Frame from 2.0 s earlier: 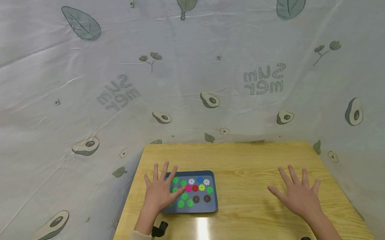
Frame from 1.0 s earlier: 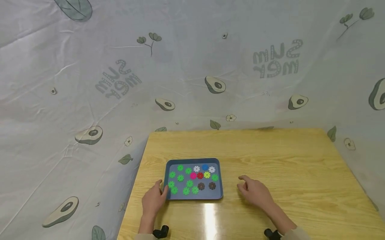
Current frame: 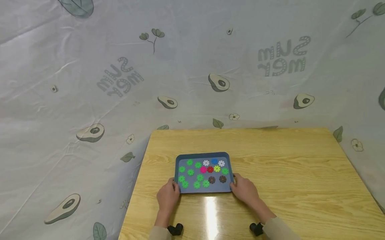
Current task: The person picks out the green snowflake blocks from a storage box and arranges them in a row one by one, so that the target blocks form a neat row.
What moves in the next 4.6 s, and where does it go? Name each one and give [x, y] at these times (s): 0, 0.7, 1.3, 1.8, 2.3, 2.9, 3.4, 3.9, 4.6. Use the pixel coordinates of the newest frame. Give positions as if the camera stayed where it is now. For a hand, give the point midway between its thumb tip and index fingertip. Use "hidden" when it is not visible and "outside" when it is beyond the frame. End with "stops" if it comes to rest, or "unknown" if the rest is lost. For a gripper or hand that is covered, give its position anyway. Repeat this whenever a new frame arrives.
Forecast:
green snowflake block: [206, 183] [206, 183] [207, 181] [218, 158] [237, 153] [236, 158] stops
right hand: [236, 177] [209, 182] [208, 183] [221, 162] [240, 154] [241, 157] [234, 159] [227, 167] [227, 172]

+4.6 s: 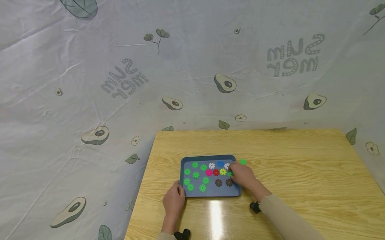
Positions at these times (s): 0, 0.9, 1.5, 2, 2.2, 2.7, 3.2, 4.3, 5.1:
green snowflake block: [230, 174] [245, 159] [252, 160] stops
green snowflake block: [206, 181] [206, 181] [206, 181] [206, 181] [206, 181] [206, 181] [206, 181] [205, 177] [236, 155]
right hand: [233, 175] [250, 157] [256, 160] [255, 161] [255, 160] [234, 161] [211, 175] [209, 177] [241, 154]

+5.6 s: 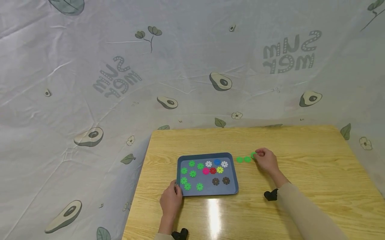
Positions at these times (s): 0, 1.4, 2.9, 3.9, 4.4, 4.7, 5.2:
green snowflake block: [200, 187] [200, 187] [200, 185] [233, 154] [262, 155] [263, 157] [262, 159]
right hand: [258, 153] [241, 155] [203, 186] [236, 154] [266, 153] [266, 157] [266, 158]

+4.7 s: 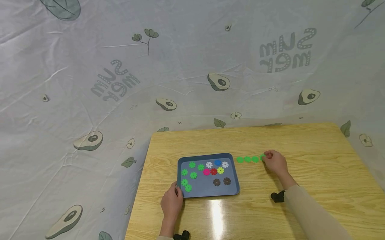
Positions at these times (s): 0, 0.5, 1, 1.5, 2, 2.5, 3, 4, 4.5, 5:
green snowflake block: [194, 175] [194, 175] [194, 175] [194, 175] [194, 175] [194, 175] [198, 171] [272, 157] stops
right hand: [267, 156] [266, 157] [243, 156] [207, 170] [197, 175] [198, 176] [203, 170] [275, 154] [276, 157] [264, 154]

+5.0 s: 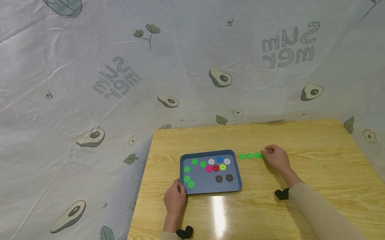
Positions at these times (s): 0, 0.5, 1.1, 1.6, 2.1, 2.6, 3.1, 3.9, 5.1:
green snowflake block: [191, 185] [191, 185] [191, 183] [190, 182] [193, 178] [218, 155] [258, 148] [281, 153] [282, 155]
right hand: [267, 151] [219, 159] [193, 180] [193, 184] [195, 178] [219, 156] [259, 147] [285, 152] [222, 153]

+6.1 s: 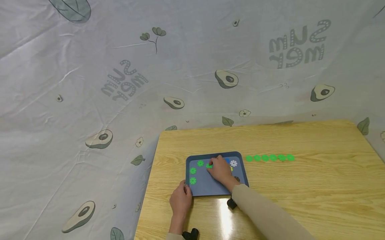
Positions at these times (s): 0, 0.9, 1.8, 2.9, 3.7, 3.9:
green snowflake block: [209, 166] [209, 166] [217, 158] [300, 154] [298, 157] [298, 157]
right hand: [212, 167] [212, 166] [222, 157] [304, 152] [305, 156] [305, 156]

